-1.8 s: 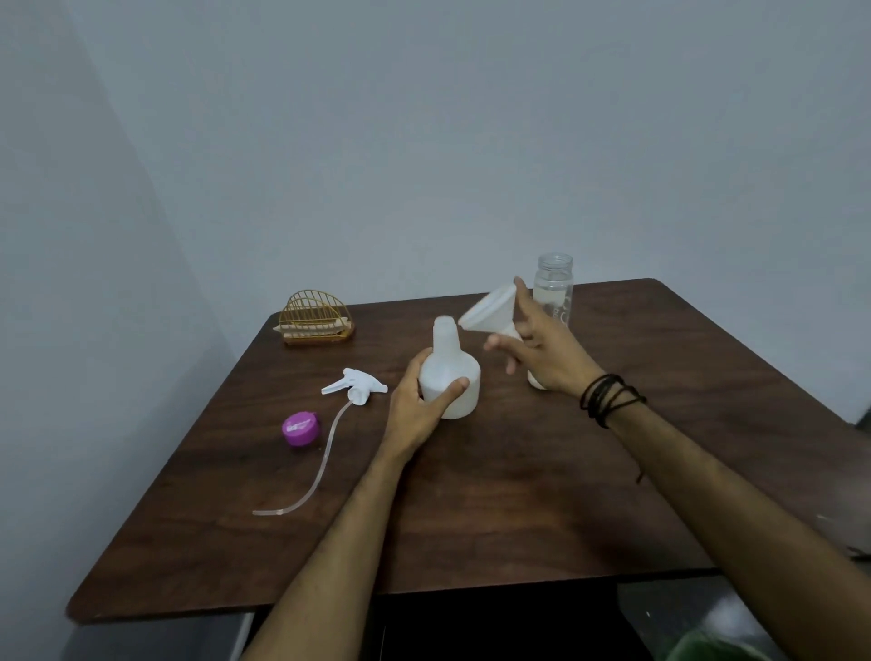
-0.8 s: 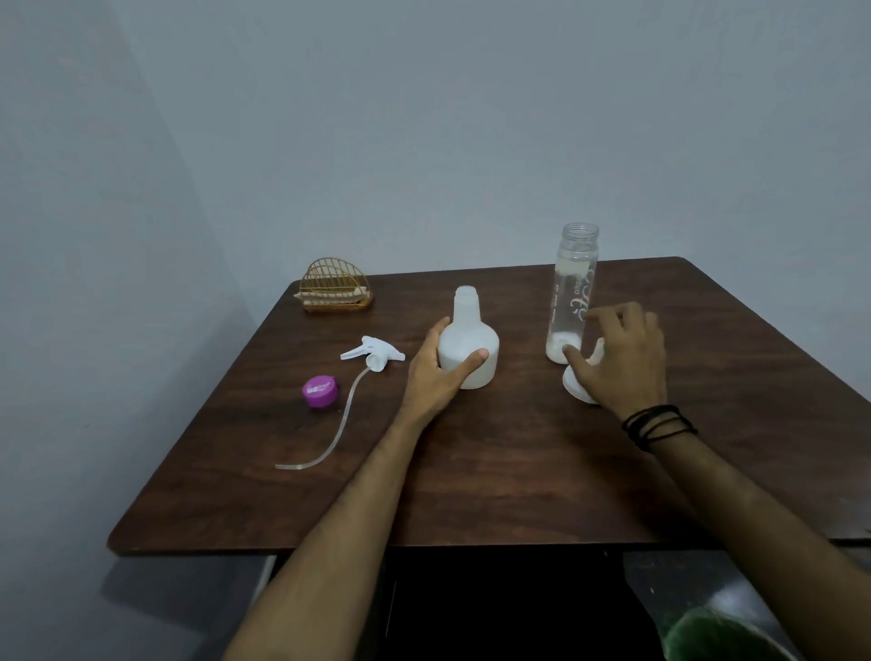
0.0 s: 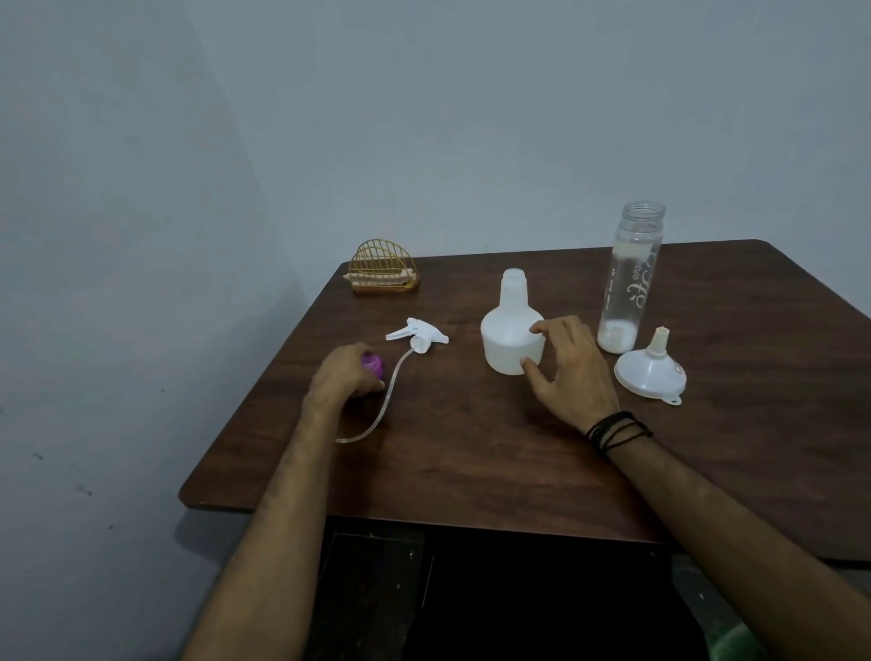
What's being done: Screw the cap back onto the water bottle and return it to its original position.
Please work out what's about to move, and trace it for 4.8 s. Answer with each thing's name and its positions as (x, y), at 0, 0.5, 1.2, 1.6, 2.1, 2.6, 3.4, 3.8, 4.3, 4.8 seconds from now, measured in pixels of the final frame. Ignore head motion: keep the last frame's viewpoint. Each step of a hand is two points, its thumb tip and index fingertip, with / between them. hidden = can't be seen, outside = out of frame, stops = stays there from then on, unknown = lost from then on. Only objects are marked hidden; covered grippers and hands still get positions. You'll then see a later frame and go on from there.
white plastic funnel: (651, 372) (651, 372) (651, 372) (651, 372) (651, 372) (651, 372) (651, 372) (651, 372) (652, 368) (712, 298)
purple bottle cap: (372, 365) (400, 280) (628, 186) (642, 203) (653, 205) (650, 211) (649, 215) (650, 214) (637, 220) (641, 204)
left hand: (380, 387)/(370, 353) (415, 280)/(401, 266) (643, 204)/(628, 179) (651, 225)/(640, 199) (662, 218)/(631, 181) (626, 210)/(592, 189) (674, 222)/(641, 187) (672, 223)/(648, 198) (650, 322)/(619, 302) (649, 305)/(622, 286)
right hand: (525, 365)/(535, 332) (527, 361)/(539, 328) (607, 243)/(675, 204) (594, 252)/(627, 229) (606, 250)/(670, 205) (605, 255)/(666, 208) (615, 261)/(667, 213) (619, 266)/(662, 216) (635, 389)/(665, 336) (687, 303)/(724, 289)

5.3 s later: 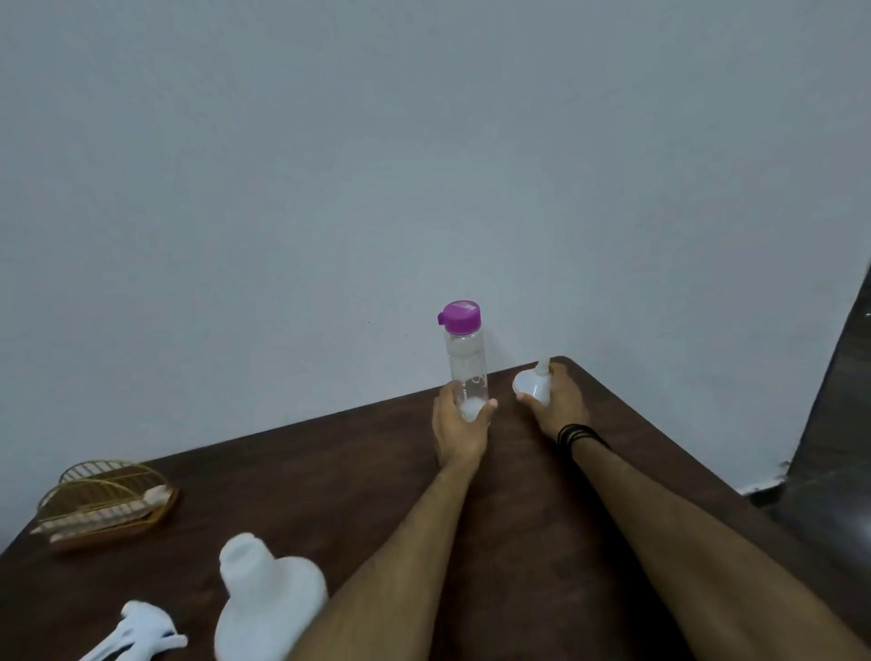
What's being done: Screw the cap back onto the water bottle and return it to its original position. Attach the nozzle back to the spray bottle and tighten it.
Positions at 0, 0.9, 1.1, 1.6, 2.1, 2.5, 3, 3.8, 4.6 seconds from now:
white spray nozzle with tube: (142, 632) (142, 632) (142, 632) (142, 632) (161, 617) (157, 557) (15, 338) outside (228, 483)
left hand: (493, 400)/(459, 383) (493, 454)/(455, 424) (498, 506)/(469, 476) outside outside/(90, 641) (141, 608)/(131, 598) (4, 359)/(12, 374) outside/(2, 309) (230, 534)/(242, 515)
right hand: (517, 395)/(545, 372) (506, 423)/(538, 375) (487, 461)/(511, 410) (349, 565)/(370, 522) (233, 653)/(291, 560) (240, 656)/(311, 542) outside/(30, 636) (243, 484)/(230, 478) (230, 615)/(251, 556)

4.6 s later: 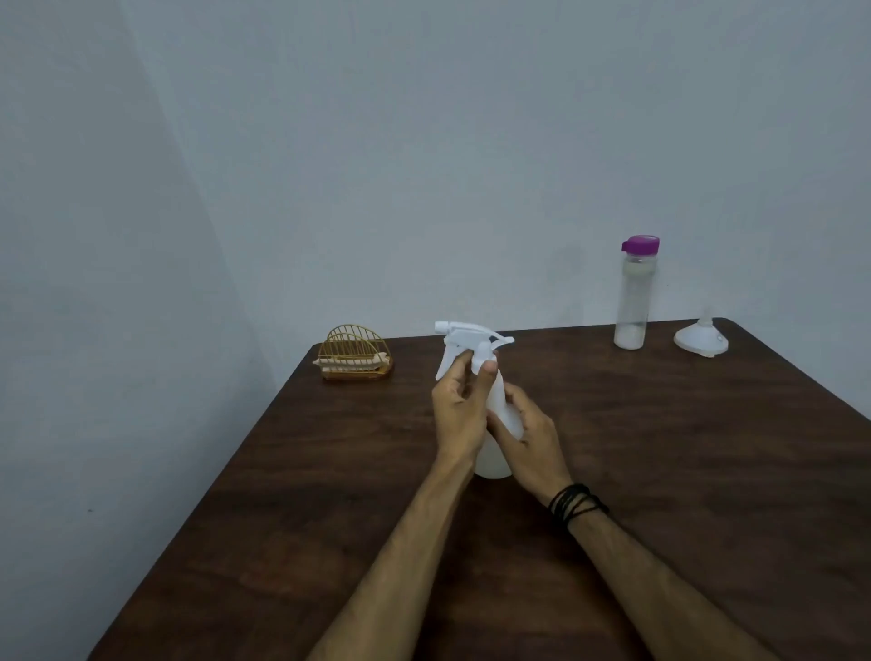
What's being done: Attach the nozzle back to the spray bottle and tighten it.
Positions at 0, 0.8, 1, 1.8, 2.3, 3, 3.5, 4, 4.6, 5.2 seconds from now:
left hand: (491, 360)/(495, 352) (498, 371)/(487, 363) (491, 372)/(493, 363) (487, 367)/(503, 359) (515, 368)/(481, 368) (502, 370)/(488, 365) (500, 368)/(486, 363) (475, 370)/(481, 368) (497, 369)/(491, 368) (499, 371)/(496, 362)

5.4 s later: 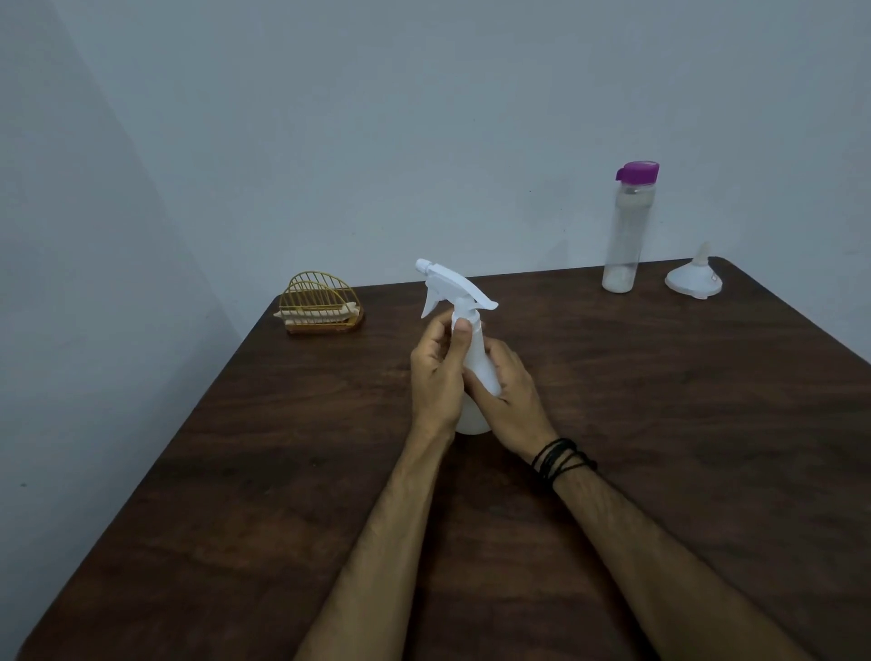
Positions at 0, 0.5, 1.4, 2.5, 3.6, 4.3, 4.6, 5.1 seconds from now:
white spray bottle body: (480, 379) (480, 379) (475, 384) (585, 444) (630, 486) (557, 301) (542, 276) (554, 269)
white spray nozzle with tube: (453, 286) (454, 287) (454, 285) (532, 333) (559, 388) (528, 203) (520, 200) (546, 200)
left hand: (463, 318)/(472, 308) (463, 319)/(468, 305) (470, 344)/(472, 337) (644, 471)/(578, 419) (701, 510)/(641, 482) (603, 321)/(552, 288) (580, 294)/(523, 261) (583, 287)/(535, 255)
right hand: (460, 365)/(463, 350) (461, 366)/(464, 351) (491, 347)/(479, 333) (499, 353)/(500, 371) (520, 372)/(533, 415) (607, 300)/(580, 315) (570, 326)/(574, 298) (558, 328)/(568, 304)

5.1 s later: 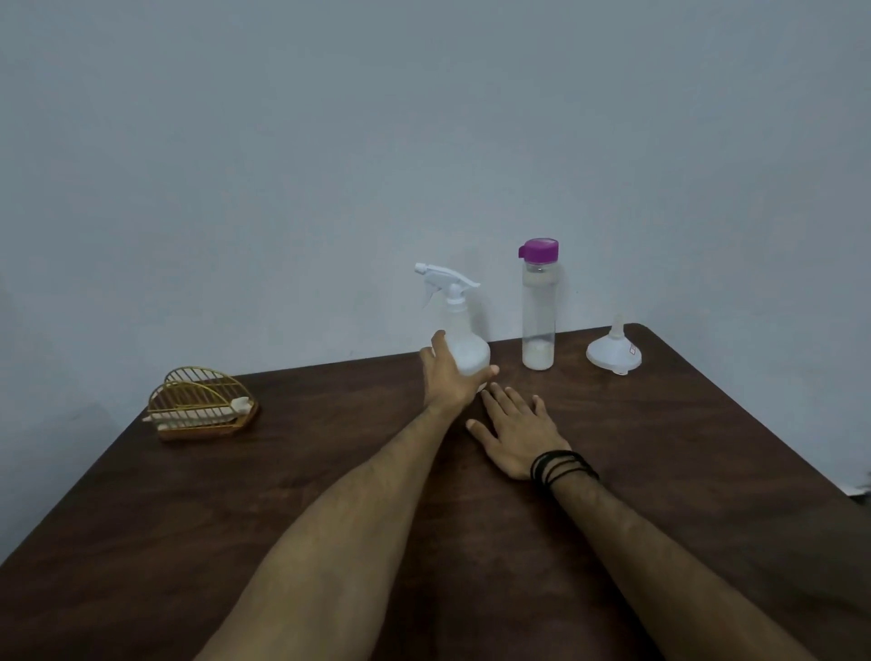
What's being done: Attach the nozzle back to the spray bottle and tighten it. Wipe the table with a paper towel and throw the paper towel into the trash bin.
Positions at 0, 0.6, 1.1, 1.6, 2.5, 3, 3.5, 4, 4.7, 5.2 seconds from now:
paper towel: (196, 413) (196, 413) (196, 413) (194, 412) (248, 352) (248, 463) (258, 508) (395, 438) (394, 488) (363, 524)
left hand: (497, 369)/(446, 333) (315, 455)/(303, 425) (253, 469)/(241, 442) (255, 468)/(243, 440) (253, 467)/(235, 441) (241, 471)/(242, 465) (243, 494)/(253, 520) (260, 513)/(244, 476) (267, 527)/(250, 492) (267, 527)/(249, 491)
right hand: (471, 419)/(484, 386) (405, 445)/(406, 417) (256, 404)/(252, 394) (254, 399)/(238, 394) (261, 300)/(252, 308) (243, 402)/(239, 409) (248, 484)/(253, 482) (386, 390)/(397, 402) (392, 474)/(382, 430) (347, 498)/(338, 500)

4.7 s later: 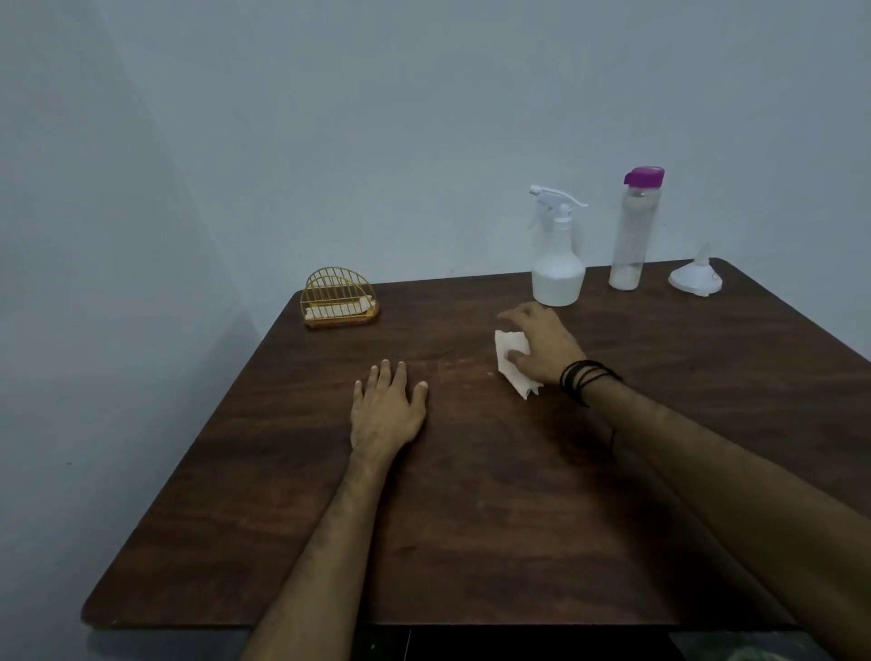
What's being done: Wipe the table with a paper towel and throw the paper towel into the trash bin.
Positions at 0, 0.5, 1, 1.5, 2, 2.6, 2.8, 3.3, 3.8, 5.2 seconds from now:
paper towel: (514, 363) (500, 378) (492, 380) (482, 346) (446, 343) (421, 357) (479, 335) (492, 385) (496, 371) (513, 333)
right hand: (511, 353)/(502, 321) (487, 360)/(477, 363) (492, 357)/(506, 368) (478, 349)/(482, 353) (445, 350)/(444, 350) (426, 380)/(412, 355) (483, 350)/(474, 335) (510, 389)/(497, 390) (507, 377)/(499, 362) (525, 341)/(508, 335)

